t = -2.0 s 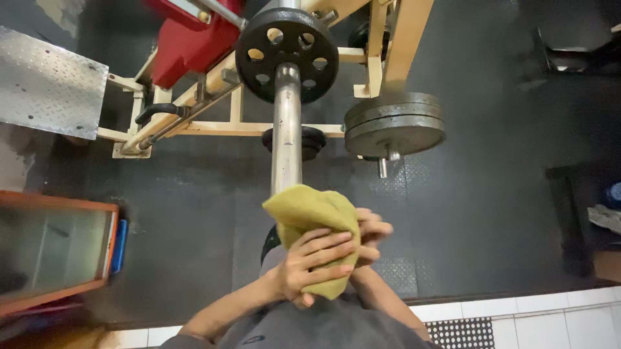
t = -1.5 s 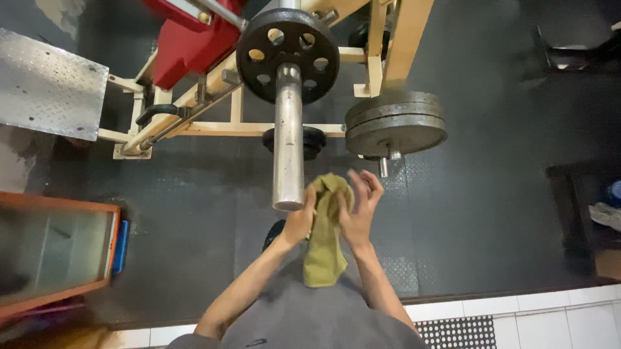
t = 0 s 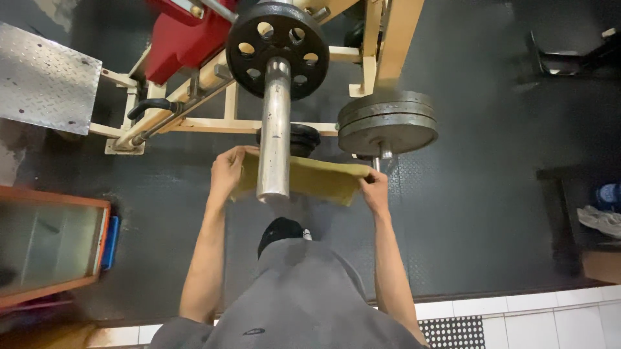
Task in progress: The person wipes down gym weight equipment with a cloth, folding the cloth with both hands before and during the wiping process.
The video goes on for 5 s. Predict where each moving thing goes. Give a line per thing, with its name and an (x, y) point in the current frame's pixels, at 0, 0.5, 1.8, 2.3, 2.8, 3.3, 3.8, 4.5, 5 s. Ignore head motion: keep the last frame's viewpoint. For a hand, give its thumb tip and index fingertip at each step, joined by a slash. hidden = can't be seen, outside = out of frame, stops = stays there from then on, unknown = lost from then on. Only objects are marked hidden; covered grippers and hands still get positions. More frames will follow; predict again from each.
olive green cloth: (305, 179) (335, 184) (327, 139) (275, 100) (280, 120) (284, 141) (289, 149) (316, 148) (302, 105)
left hand: (243, 147)/(250, 148) (286, 187)/(291, 167) (294, 179)/(291, 155) (261, 164)/(256, 138) (274, 147)/(251, 106) (263, 146)/(246, 125) (300, 171)/(283, 150) (339, 219)/(285, 149) (324, 184)/(277, 138)
right hand: (355, 177)/(352, 165) (397, 176)/(399, 170) (303, 200)/(302, 168) (275, 107)/(268, 110) (270, 146)/(263, 140) (283, 200)/(261, 165) (305, 199)/(274, 171) (312, 191)/(290, 180) (297, 109)/(277, 106)

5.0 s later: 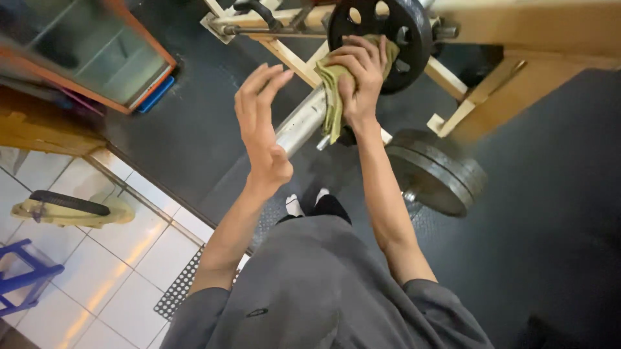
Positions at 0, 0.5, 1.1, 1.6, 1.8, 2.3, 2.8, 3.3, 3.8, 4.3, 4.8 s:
olive green cloth: (349, 78) (317, 102) (321, 112) (315, 100) (339, 72) (310, 119) (360, 97) (302, 133) (304, 130) (306, 128) (413, 75)
left hand: (282, 144)/(290, 77) (286, 113)/(286, 76) (275, 104)/(290, 82) (274, 126)/(289, 107) (282, 116)/(291, 103) (282, 143)/(288, 123) (292, 164)/(276, 143) (273, 139)/(248, 137) (279, 126)/(283, 125) (254, 135)/(251, 135) (288, 29)/(299, 27)
right hand: (338, 74)/(330, 60) (306, 115)/(313, 72) (267, 107)/(288, 102) (291, 155)/(291, 112) (318, 89)/(320, 60) (286, 169)/(277, 150) (339, 93)/(344, 78) (274, 141)/(276, 122) unknown

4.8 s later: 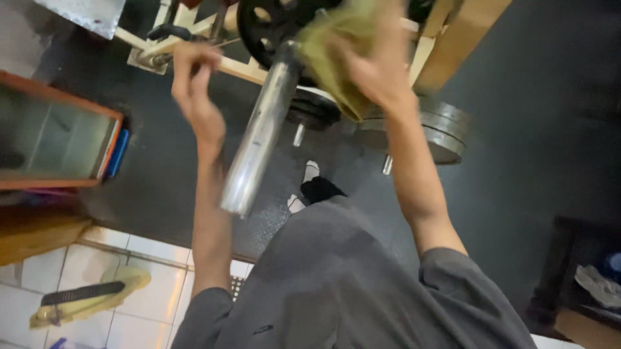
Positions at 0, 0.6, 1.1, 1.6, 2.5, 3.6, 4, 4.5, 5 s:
olive green cloth: (344, 53) (306, 14) (329, 62) outside (320, 26) (329, 82) (333, 57) (324, 36) (325, 81)
black weight plate with round holes: (295, 29) (282, 21) (293, 30) (290, 40) outside (294, 18) (292, 40) (286, 24) (295, 27)
left hand: (203, 69)/(214, 61) outside outside/(260, 4) (247, 22)/(246, 6) outside (301, 3)/outside (259, 6)/(275, 3) outside outside
right hand: (341, 46)/(363, 8) (286, 11)/outside (320, 49)/(344, 17) (290, 0)/outside (303, 20)/outside (320, 66)/(347, 34) (319, 42)/(337, 4) (304, 31)/outside (322, 73)/(347, 33)

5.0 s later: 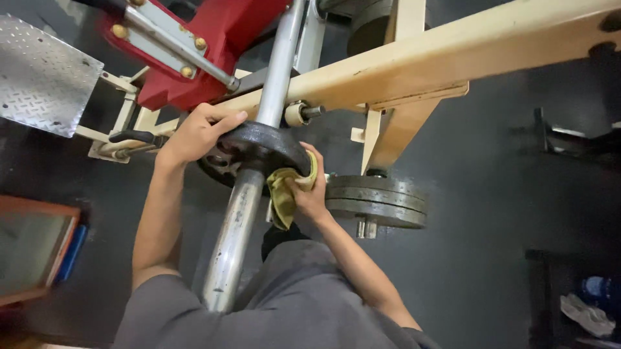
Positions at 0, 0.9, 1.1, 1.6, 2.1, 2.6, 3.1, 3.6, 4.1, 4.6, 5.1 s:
olive green cloth: (289, 188) (280, 167) (282, 166) (280, 165) (284, 175) (258, 140) (290, 166) (245, 132) (250, 139) (278, 143) (304, 143)
black weight plate with round holes: (254, 159) (245, 157) (246, 157) (245, 153) (255, 146) (245, 137) (243, 144) (246, 139) (239, 140) (249, 136) (239, 143)
left hand: (242, 118)/(245, 128) (229, 115)/(246, 125) (231, 115)/(247, 125) (224, 108)/(240, 120) (208, 104)/(225, 109) (194, 96)/(222, 102) (220, 108)/(231, 98) (225, 111)/(231, 111) (222, 112)/(229, 111) (229, 106)/(234, 106) (240, 107)/(242, 100)
right hand: (285, 180)/(303, 146) (265, 161)/(280, 122) (267, 163)/(280, 120) (271, 157)/(283, 122) (289, 166)/(307, 145) (230, 136)/(246, 96) (297, 158)/(313, 142) (222, 137)/(255, 91) (255, 125)/(255, 99) (268, 131)/(291, 113) (303, 145)/(313, 130)

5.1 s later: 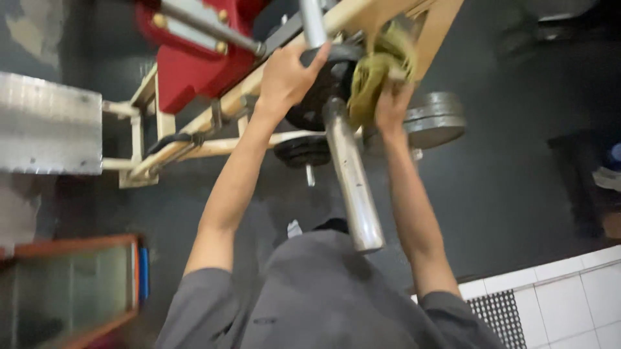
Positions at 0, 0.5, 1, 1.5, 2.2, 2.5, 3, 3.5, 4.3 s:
olive green cloth: (378, 73) (338, 80) (371, 84) (345, 81) (348, 78) (358, 82) (360, 82) (359, 80) (335, 75)
left hand: (330, 46)/(316, 46) (285, 73)/(293, 75) (323, 33)/(316, 40) (323, 38)/(319, 47) (319, 38)/(310, 56) (319, 36)/(310, 56) (317, 38)/(309, 56) (314, 37)/(306, 57) (314, 38)/(311, 51)
right hand: (380, 74)/(383, 57) (321, 82)/(337, 36) (372, 78)/(383, 59) (329, 87)/(342, 26) (356, 65)/(350, 32) (360, 73)/(360, 35) (357, 74)/(362, 47) (361, 66)/(369, 38) (318, 84)/(323, 27)

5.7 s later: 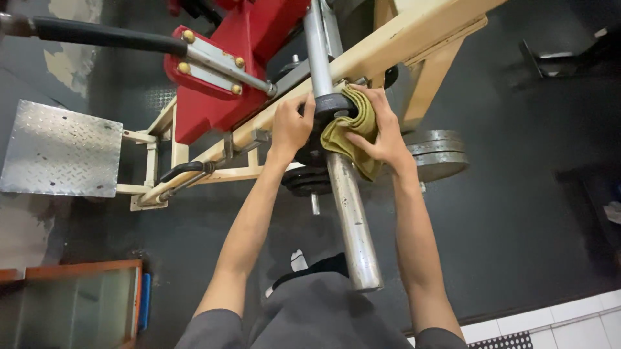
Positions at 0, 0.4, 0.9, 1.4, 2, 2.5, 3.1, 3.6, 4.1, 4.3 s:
olive green cloth: (352, 131) (352, 129) (364, 126) (361, 125) (365, 128) (345, 134) (345, 129) (364, 137) (334, 123) (334, 120)
left hand: (311, 96)/(311, 103) (311, 94)/(310, 100) (310, 95)/(310, 100) (309, 93)/(309, 104) (306, 91)/(305, 100) (306, 94)/(306, 101) (305, 94)/(306, 101) (303, 97)/(305, 103) (279, 107)/(283, 123) (280, 107)/(286, 121)
right hand: (346, 132)/(354, 87) (354, 133)/(359, 88) (361, 133)/(373, 99) (358, 128)/(366, 98) (373, 127)/(374, 109) (339, 133)/(349, 84) (350, 121)/(355, 85) (377, 131)/(373, 121) (328, 131)/(336, 87) (332, 122)/(339, 87)

